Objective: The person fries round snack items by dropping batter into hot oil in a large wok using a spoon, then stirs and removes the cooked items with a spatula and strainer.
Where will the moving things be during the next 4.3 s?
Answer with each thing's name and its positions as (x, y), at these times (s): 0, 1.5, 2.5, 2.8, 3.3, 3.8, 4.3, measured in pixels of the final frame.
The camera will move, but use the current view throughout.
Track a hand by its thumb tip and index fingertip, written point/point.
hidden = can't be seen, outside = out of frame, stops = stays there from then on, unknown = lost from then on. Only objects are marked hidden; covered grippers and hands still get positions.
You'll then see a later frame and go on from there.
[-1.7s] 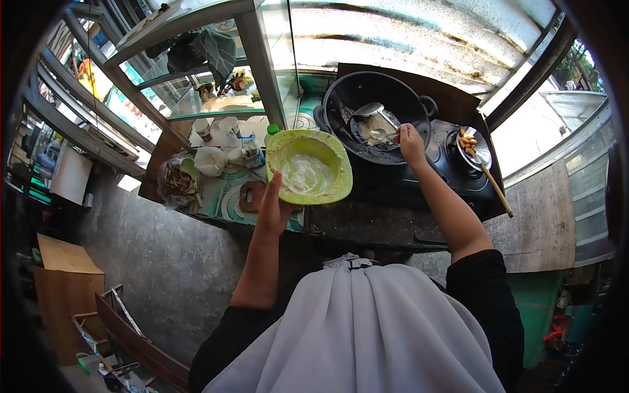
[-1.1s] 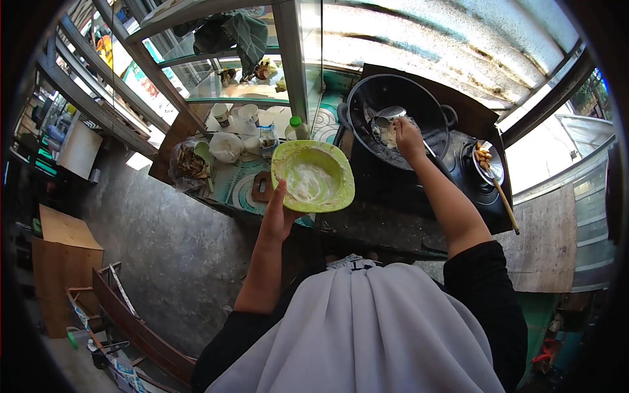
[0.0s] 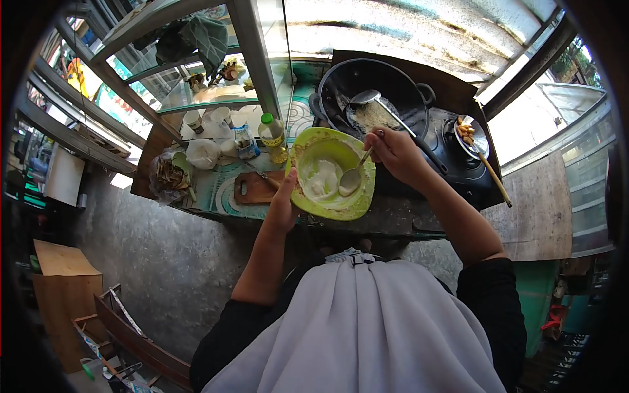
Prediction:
lime green plastic bowl: (330, 173) (322, 163) (326, 176) (297, 177) (298, 180) (334, 187) (362, 185)
metal spoon: (359, 168) (342, 167) (352, 173) (391, 141) (415, 110) (412, 106) (417, 108)
left hand: (289, 170)/(309, 164) (301, 193)/(294, 160) (286, 184)/(305, 171) (256, 192)/(277, 177) (260, 205)/(276, 186) (304, 215)/(308, 195) (338, 214)/(334, 192)
right hand: (369, 138)/(369, 149) (385, 166)/(375, 167) (399, 159)/(389, 169) (429, 141)/(420, 144) (428, 102)/(425, 107) (418, 98)/(419, 102) (423, 103)/(425, 105)

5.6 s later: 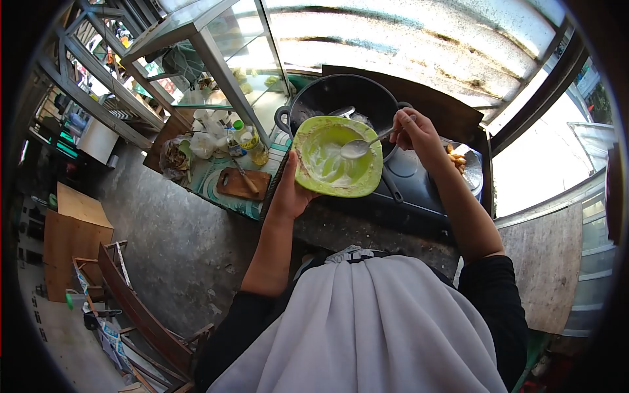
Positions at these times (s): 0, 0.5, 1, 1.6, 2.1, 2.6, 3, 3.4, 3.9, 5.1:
lime green plastic bowl: (337, 156) (338, 154) (336, 156) (326, 154) (323, 149) (321, 152) (317, 146) (312, 148) (257, 161) (255, 161)
metal spoon: (369, 143) (356, 155) (345, 133) (334, 152) (348, 134) (348, 147) (343, 161) (340, 149) (366, 129) (357, 138)
left hand: (288, 153)/(314, 146) (284, 156)/(308, 143) (279, 159)/(310, 145) (273, 163)/(297, 147) (272, 165)/(294, 147) (280, 172)/(294, 149) (303, 169)/(293, 142) (297, 165)/(289, 145) (234, 179)/(233, 165) (229, 182)/(230, 167)
right hand: (402, 113)/(395, 125) (392, 146)/(386, 147) (379, 146)/(371, 140) (377, 155)/(368, 150) (392, 134)/(383, 135) (388, 130)/(379, 137) (374, 146)/(368, 156) (385, 134)/(375, 144) (392, 115)/(386, 123) (373, 144)/(372, 143)

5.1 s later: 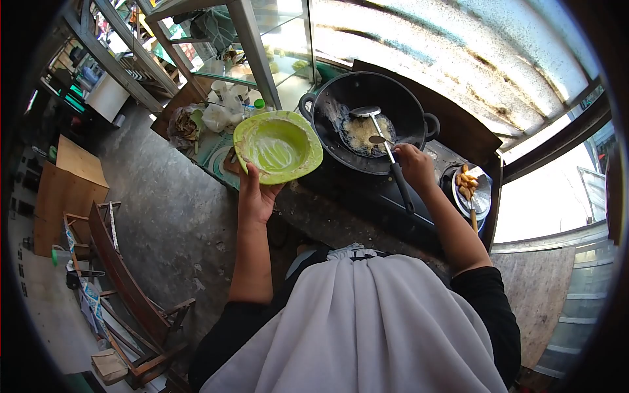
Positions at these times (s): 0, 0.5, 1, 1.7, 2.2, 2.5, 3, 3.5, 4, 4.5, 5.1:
lime green plastic bowl: (278, 146) (277, 147) (280, 144) (344, 159) (335, 159) (316, 157) (245, 160) (183, 154) (165, 154) stops
metal spoon: (384, 141) (387, 139) (387, 138) (362, 133) (357, 132) (323, 159) (263, 130) (189, 135) (178, 134) (183, 150) (161, 163)
left hand: (248, 164)/(249, 148) (246, 165)/(248, 149) (249, 161)/(253, 146) (295, 146)/(321, 141) (277, 154)/(309, 145) (261, 162)/(292, 149) (196, 170)/(225, 153) (148, 172)/(172, 154) (135, 168)/(155, 151) stops
right hand: (399, 151)/(399, 150) (402, 149)/(402, 149) (403, 152)/(402, 151) (397, 137)/(388, 136) (395, 141)/(389, 139) (363, 159)/(355, 157) (301, 137)/(291, 136) (215, 145)/(207, 138) (199, 149)/(193, 142) (202, 166)/(196, 159) (179, 173)/(174, 169)

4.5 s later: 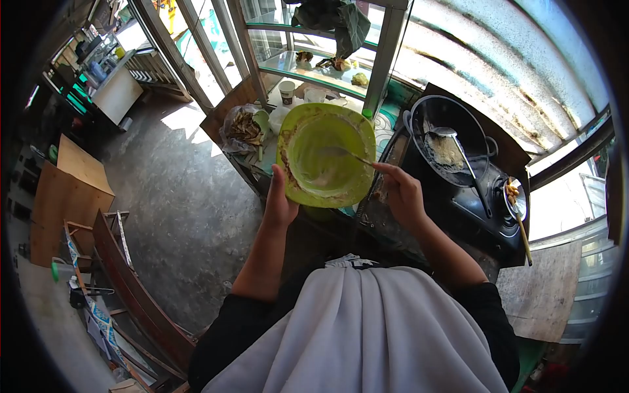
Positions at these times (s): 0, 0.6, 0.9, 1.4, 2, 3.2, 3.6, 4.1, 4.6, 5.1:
lime green plastic bowl: (326, 155) (331, 160) (339, 160) (352, 151) (345, 146) (357, 153) (354, 154) (349, 156) (385, 147) (365, 157)
metal spoon: (350, 154) (358, 168) (375, 165) (379, 157) (382, 139) (476, 142) (475, 148) (482, 138) (414, 138) (390, 144)
left hand: (271, 165)/(295, 147) (272, 165)/(300, 148) (278, 165)/(307, 146) (306, 159)/(322, 140) (306, 159)/(318, 145) (326, 167)/(330, 155) unknown
right hand: (387, 176)/(377, 167) (398, 183)/(392, 178) (412, 169)/(408, 164) (411, 136)/(405, 140) (424, 145)/(411, 144) (487, 154)/(483, 147) (488, 159)/(482, 151) (495, 147)/(491, 144) (445, 158)/(438, 146) (422, 165)/(416, 154)

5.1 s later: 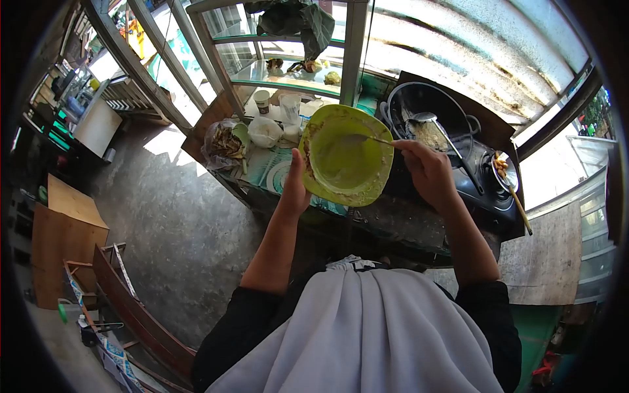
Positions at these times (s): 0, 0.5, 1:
lime green plastic bowl: (346, 155) (328, 155) (317, 150)
metal spoon: (369, 139) (338, 134) (329, 163)
left hand: (295, 152)/(318, 141) (272, 155)/(301, 142) (258, 155)/(287, 138)
right hand: (404, 154)/(396, 144) (381, 159)/(369, 146) (380, 169)/(361, 161)

